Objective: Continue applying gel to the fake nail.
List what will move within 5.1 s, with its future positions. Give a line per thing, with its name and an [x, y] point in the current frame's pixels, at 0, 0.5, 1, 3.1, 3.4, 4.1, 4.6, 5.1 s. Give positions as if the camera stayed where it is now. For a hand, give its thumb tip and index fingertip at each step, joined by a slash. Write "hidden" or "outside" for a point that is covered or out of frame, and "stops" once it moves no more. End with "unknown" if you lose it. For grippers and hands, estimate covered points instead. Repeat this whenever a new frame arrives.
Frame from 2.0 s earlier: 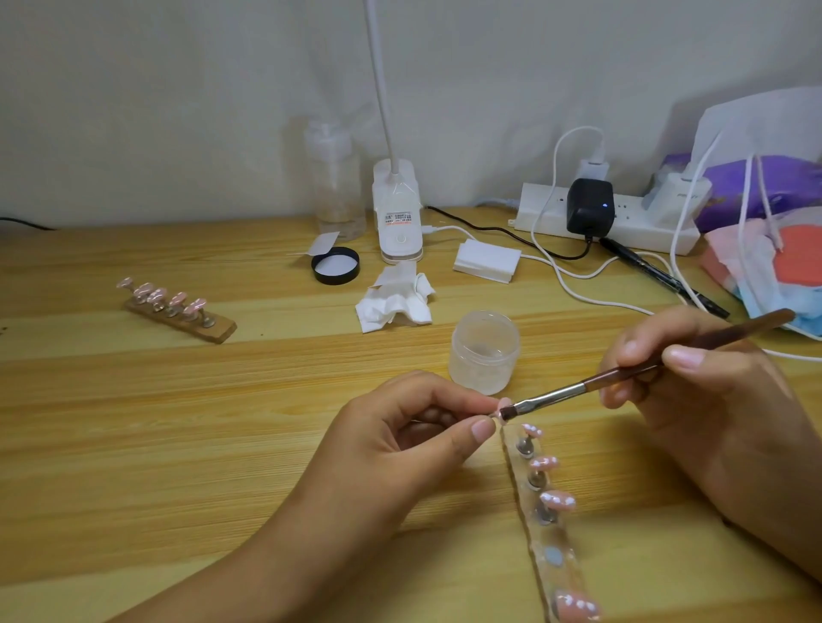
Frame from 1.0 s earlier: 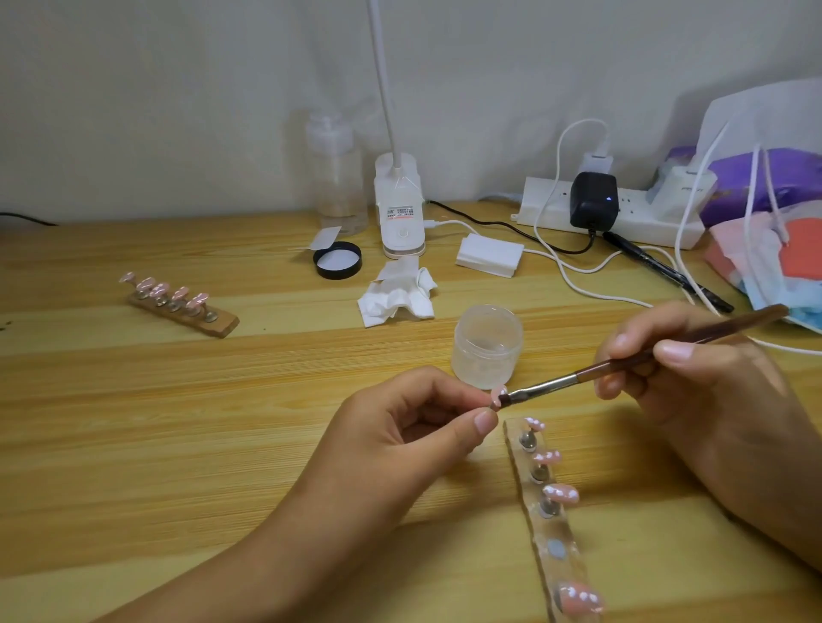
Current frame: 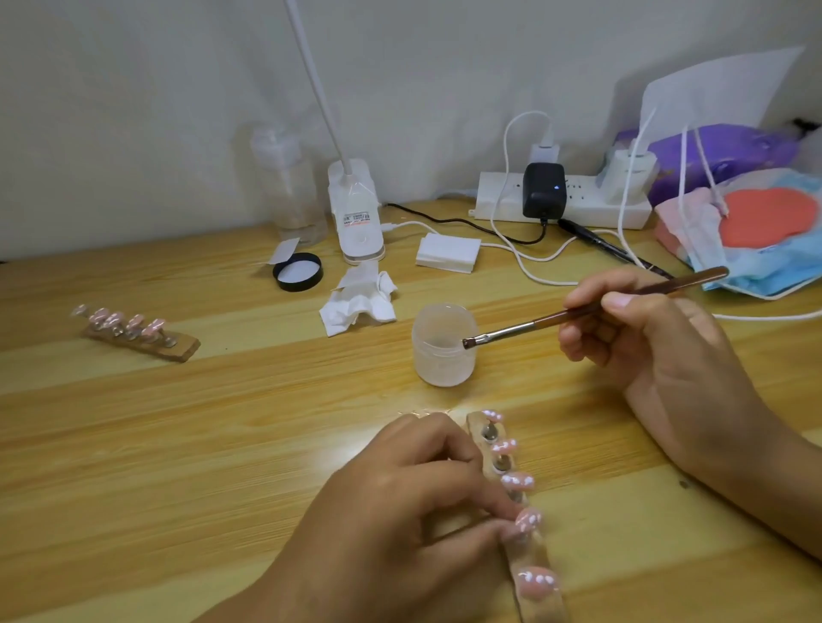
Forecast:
brown-handled nail brush: [596, 307] hidden hidden [602, 307] [598, 308] [602, 295] [612, 292] [613, 291]
pink dotted fake nail on a stand: [537, 582] hidden hidden [375, 370] hidden hidden hidden hidden
small white wipe: [361, 275] [361, 275] [361, 275] [361, 275] [361, 275] [361, 275] [330, 255] hidden

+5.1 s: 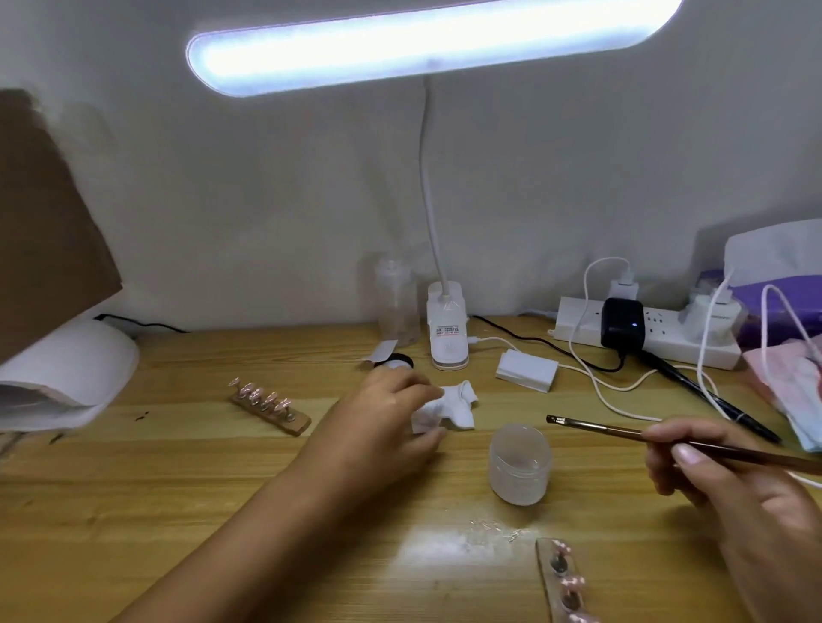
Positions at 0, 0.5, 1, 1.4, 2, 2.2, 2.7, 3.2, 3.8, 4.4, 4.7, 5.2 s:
brown-handled nail brush: [687, 444] [679, 444] [687, 441] [676, 454] [642, 431] [576, 427] [562, 412] [566, 417] [556, 430] [567, 422] [571, 430] [577, 442]
translucent gel jar: [520, 465] [520, 465] [520, 465] [520, 465] [520, 465] [520, 465] [521, 449] [518, 446] [504, 453] [493, 440] [503, 438] [505, 450]
crumpled white tissue: [447, 406] [426, 348] [435, 381] [464, 421] [458, 430] [458, 430] [487, 441] [490, 451] [478, 458] [473, 461] [481, 458] [490, 474]
left hand: [445, 421]/[447, 385] [420, 368]/[427, 335] [430, 366]/[451, 376] [456, 425]/[445, 424] [451, 438]/[437, 444] [452, 443]/[449, 403] [489, 477]/[517, 437] [493, 474]/[510, 414] [492, 492]/[508, 410] [489, 484]/[501, 419] [500, 485]/[511, 412] [516, 499]/[516, 417]
right hand: [671, 453]/[636, 435] [674, 452]/[640, 434] [680, 449]/[647, 432] [645, 458]/[625, 436] [597, 496]/[607, 436] [522, 510]/[548, 441] [509, 490]/[537, 426] [514, 495]/[543, 430] [503, 490]/[533, 441] [524, 477]/[545, 432] [530, 477]/[560, 450] [537, 482]/[564, 457]

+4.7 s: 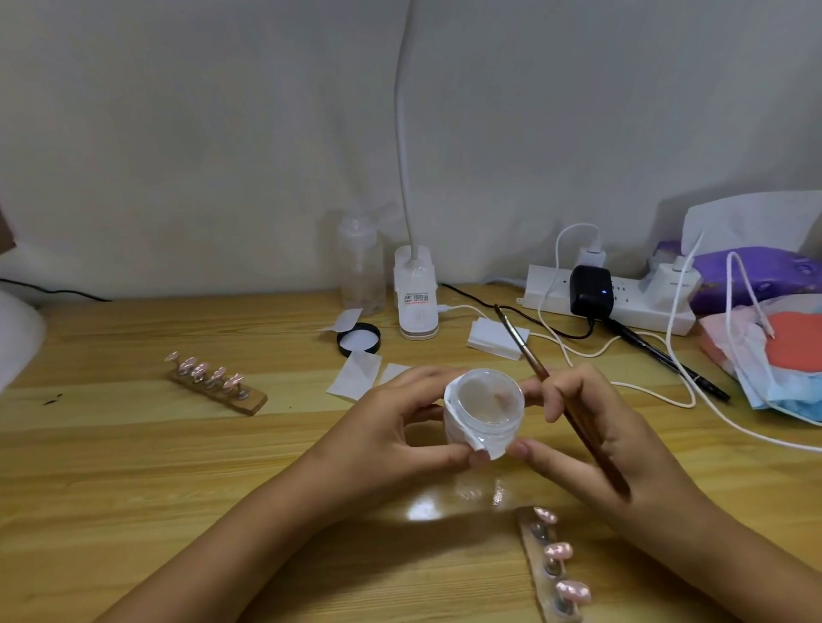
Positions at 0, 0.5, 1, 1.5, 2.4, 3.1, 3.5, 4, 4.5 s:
brown-handled nail brush: [560, 398] [565, 410] [568, 391] [583, 387] [625, 342] [673, 416] [675, 418] [679, 348] [514, 372]
pink dotted fake nail on a stand: hidden hidden outside outside outside outside [476, 499] [406, 399] [425, 410]
translucent gel jar: [485, 409] [488, 421] [458, 381] [490, 429] [481, 436] stops
crumpled white tissue: [462, 430] [471, 447] [436, 401] [475, 438] [462, 449] stops
left hand: [482, 458]/[492, 382] [498, 470]/[497, 386] [460, 413]/[466, 373] [517, 472]/[480, 411] [504, 488]/[474, 377] outside/[494, 609] [506, 521]/[485, 518] [408, 424]/[419, 400] [435, 425]/[439, 417]
right hand: [517, 448]/[549, 419] [525, 453]/[551, 426] [529, 437]/[548, 404] [537, 412]/[556, 393] [590, 367]/[582, 350] [706, 392]/[650, 391] [670, 413]/[664, 386] [698, 338]/[636, 335] [496, 368]/[489, 376]

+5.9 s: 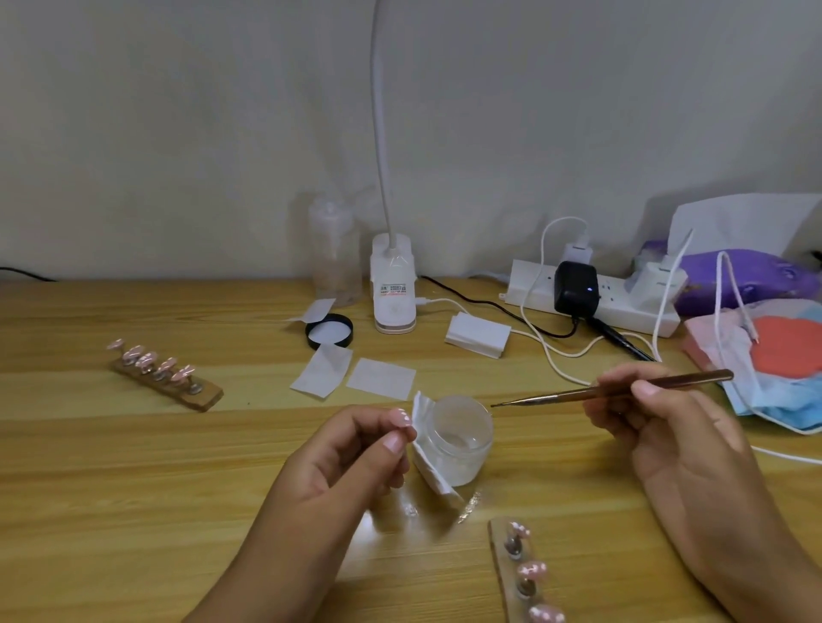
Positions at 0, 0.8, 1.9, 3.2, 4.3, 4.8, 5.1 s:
brown-handled nail brush: [614, 390] [616, 388] [585, 432] [582, 434] [577, 435] [591, 427] [594, 440]
pink dotted fake nail on a stand: [401, 419] [422, 436] [444, 456] [433, 454] [438, 474] [450, 476] [448, 475]
left hand: [399, 446]/[419, 429] [428, 467]/[435, 452] [436, 481]/[440, 462] [432, 482]/[443, 464] [451, 508]/[443, 495] [460, 504]/[454, 491] [450, 501]/[451, 490]
right hand: [638, 394]/[603, 382] [634, 407]/[618, 395] [602, 431]/[581, 438] [619, 425]/[582, 432] [603, 442]/[571, 426] [606, 418]/[587, 429] [605, 426]/[587, 449]

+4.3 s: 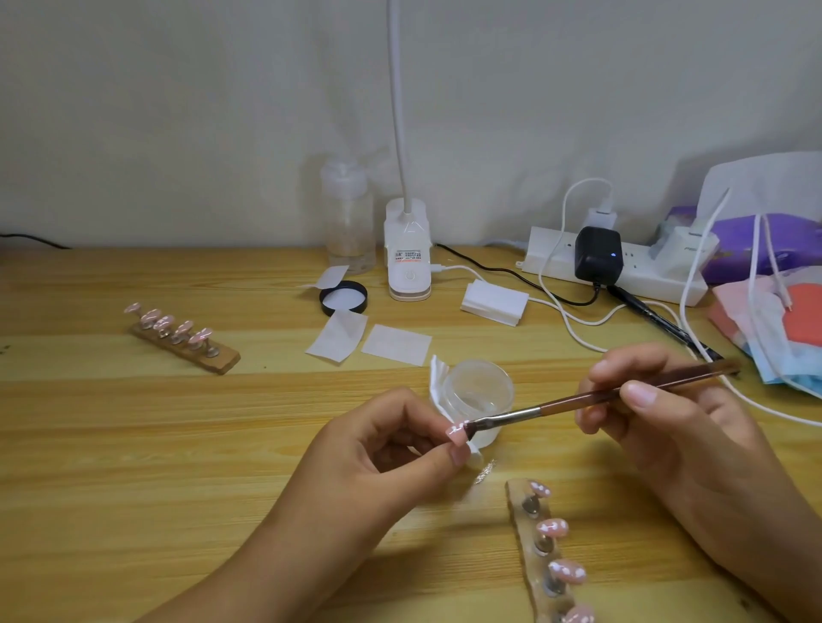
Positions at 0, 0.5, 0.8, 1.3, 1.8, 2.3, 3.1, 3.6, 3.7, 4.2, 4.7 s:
brown-handled nail brush: [601, 396] [616, 388] [619, 401] [619, 386] [608, 395] [615, 400] [641, 369] [603, 388] [606, 388] [608, 385] [609, 382]
pink dotted fake nail on a stand: [457, 433] [468, 436] [467, 435] [472, 434] [474, 447] [475, 443] [481, 439] [479, 448] stops
left hand: [473, 464]/[462, 452] [481, 460]/[474, 449] [470, 458]/[471, 448] [461, 450]/[474, 442] [462, 457]/[480, 463] [466, 456]/[477, 452] [467, 456]/[480, 452] [480, 470]/[481, 456] [471, 462]/[483, 458] [467, 459]/[482, 456] [464, 457]/[482, 453]
right hand: [629, 402]/[595, 387] [632, 379]/[612, 389] [630, 388]/[612, 409] [641, 376]/[622, 385] [622, 385]/[600, 395] [627, 391]/[603, 399] [645, 368]/[615, 360] [653, 392]/[588, 376] [650, 388]/[586, 374] [641, 375]/[584, 365] [646, 378]/[584, 367]

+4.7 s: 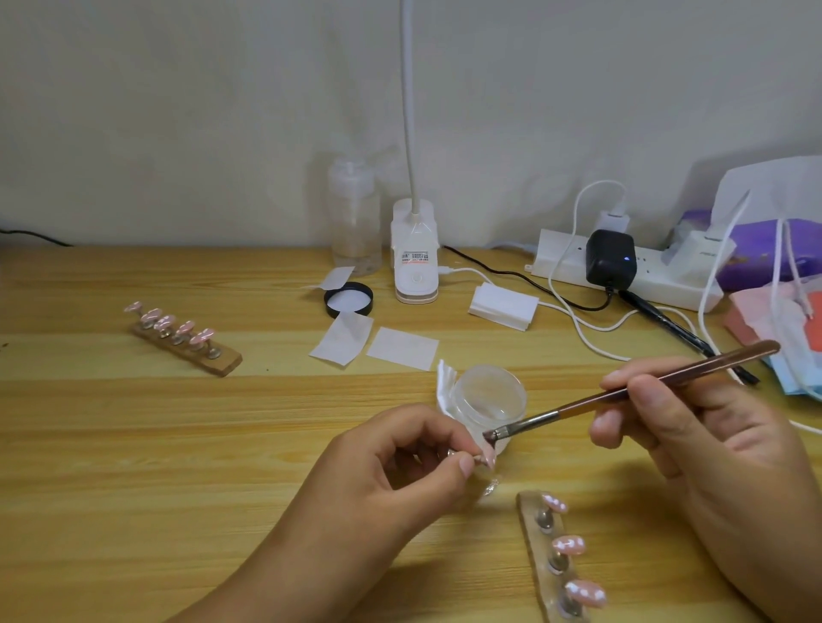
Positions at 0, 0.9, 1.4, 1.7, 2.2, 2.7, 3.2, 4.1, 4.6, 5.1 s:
brown-handled nail brush: [632, 392] [652, 399] [637, 413] [660, 392] [638, 400] [623, 405] [650, 396] [649, 396] [637, 409] [630, 403]
pink dotted fake nail on a stand: [487, 455] [485, 440] [477, 435] [476, 425] [484, 435] [480, 442] [481, 430] [483, 437] [489, 455] [490, 466]
left hand: [477, 468]/[495, 464] [476, 456]/[496, 448] [468, 453]/[489, 448] [465, 446]/[488, 432] [486, 463]/[497, 441] [478, 466]/[492, 451] [483, 466]/[491, 445] [489, 467]/[489, 453] [484, 475]/[495, 471] [484, 480]/[493, 473]
right hand: [675, 388]/[603, 375] [659, 410]/[630, 391] [653, 421]/[610, 405] [665, 404]/[630, 391] [652, 405]/[622, 404] [639, 415]/[602, 405] [669, 395]/[637, 400] [665, 393]/[625, 397] [655, 398]/[617, 412] [646, 393]/[611, 404]

